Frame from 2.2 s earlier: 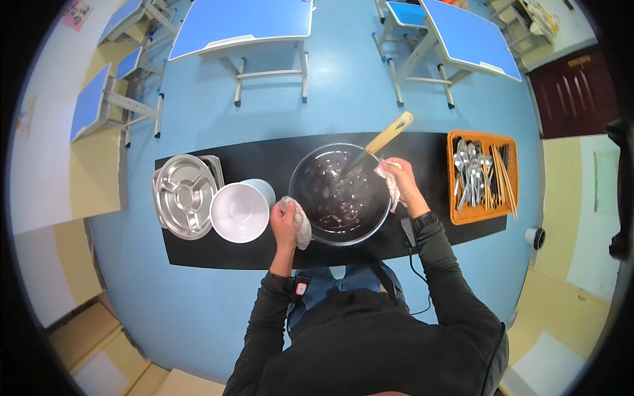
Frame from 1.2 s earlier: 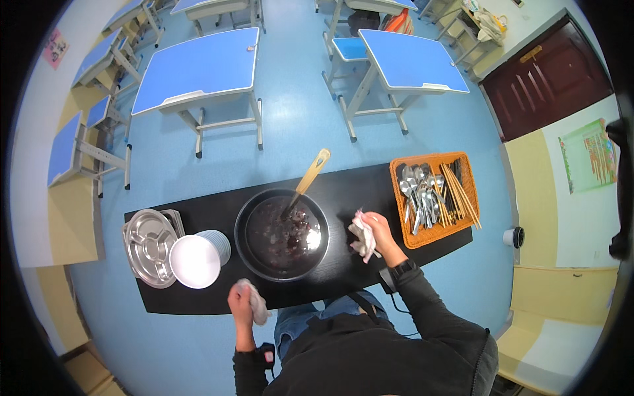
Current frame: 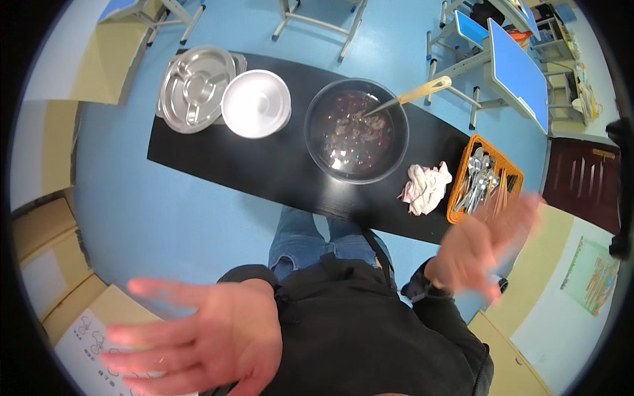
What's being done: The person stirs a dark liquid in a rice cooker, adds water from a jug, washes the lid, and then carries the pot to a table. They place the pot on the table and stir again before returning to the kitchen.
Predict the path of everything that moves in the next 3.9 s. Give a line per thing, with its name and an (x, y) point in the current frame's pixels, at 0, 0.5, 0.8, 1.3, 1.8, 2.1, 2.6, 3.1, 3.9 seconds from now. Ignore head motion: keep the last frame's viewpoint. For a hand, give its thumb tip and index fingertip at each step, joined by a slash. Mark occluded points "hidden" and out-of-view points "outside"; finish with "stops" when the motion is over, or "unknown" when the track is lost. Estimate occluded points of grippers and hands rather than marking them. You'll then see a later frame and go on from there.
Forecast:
metal ladle with yellow handle: (404, 98) (404, 98) (404, 98) (393, 174) (401, 170) (411, 162) (425, 148) (408, 169) (403, 163)
left hand: outside/(134, 392) (165, 283)/(104, 258) (245, 214)/(254, 189) (230, 192)/(251, 182) (240, 184)/(261, 182) (230, 189)/(242, 180) (238, 195)/(237, 183) (261, 198)/(254, 186) (202, 262)/(211, 262)
right hand: (492, 261)/(526, 213) (526, 301)/(558, 222) (420, 124)/(441, 109) (399, 187)/(401, 174) (418, 199)/(406, 188) (421, 198)/(416, 179) (447, 155)/(440, 148) (433, 180)/(427, 172) (417, 183)/(414, 174)

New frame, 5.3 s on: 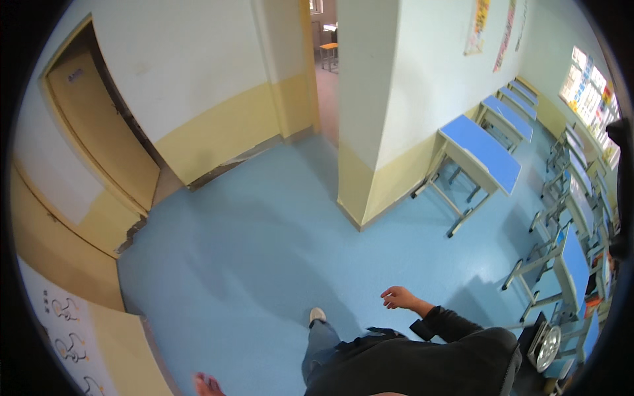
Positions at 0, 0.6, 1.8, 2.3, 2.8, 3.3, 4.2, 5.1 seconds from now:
white and pink cloth: hidden hidden hidden hidden hidden hidden (346, 324) (257, 55)
greyish white cloth: outside outside outside outside hidden outside (356, 326) (265, 95)
left hand: (210, 380)/(204, 375) (242, 133)/(251, 135) (457, 388)/(457, 389) outside outside outside (203, 357)/(206, 345) (243, 67)/(250, 65)
right hand: (385, 299)/(382, 299) (315, 185)/(312, 191) outside outside unknown

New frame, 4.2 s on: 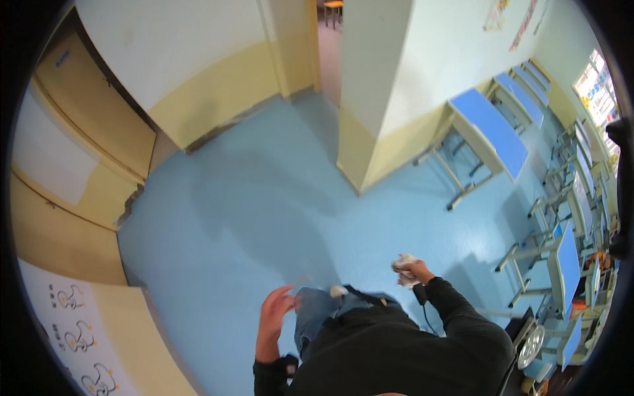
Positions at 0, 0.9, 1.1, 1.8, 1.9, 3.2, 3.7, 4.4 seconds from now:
white and pink cloth: (405, 266) (322, 53) (334, 28) (397, 23) (397, 10) outside outside outside
greyish white cloth: (404, 273) (316, 46) (327, 22) (392, 15) (394, 4) outside outside outside
left hand: (289, 304)/(291, 292) (293, 34)/(300, 33) (297, 19)/(301, 17) outside outside outside stops
right hand: (401, 269)/(402, 267) (328, 57)/(322, 58) (339, 31)/(335, 32) (400, 24)/(399, 26) (399, 12)/(398, 12) outside outside outside

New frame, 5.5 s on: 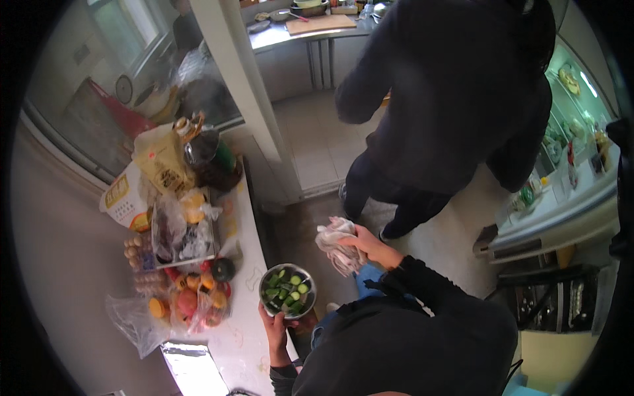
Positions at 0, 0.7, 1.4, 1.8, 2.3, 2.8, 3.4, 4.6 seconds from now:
white and pink cloth: (338, 241) (388, 143) (413, 79) (376, 50) (369, 28) (356, 26) (342, 17) (342, 17)
greyish white cloth: (343, 253) (384, 161) (411, 91) (377, 59) (370, 32) (358, 29) (345, 19) (345, 19)
steel bowl of cucumber pieces: (287, 291) (367, 136) (394, 71) (359, 44) (344, 13) (344, 20) (322, 22) (284, 42)
left hand: (284, 315)/(267, 301) (334, 157)/(333, 146) (363, 86)/(365, 87) (346, 60)/(347, 60) (335, 28)/(336, 28) (341, 36)/(339, 37) (323, 39)/(319, 41) (284, 59)/(281, 60)
right hand: (339, 242)/(335, 232) (375, 157)/(374, 143) (405, 93)/(405, 87) (377, 62)/(375, 61) (372, 34)/(371, 34) (357, 28)/(356, 29) (337, 31)/(333, 32) (294, 46)/(290, 43)

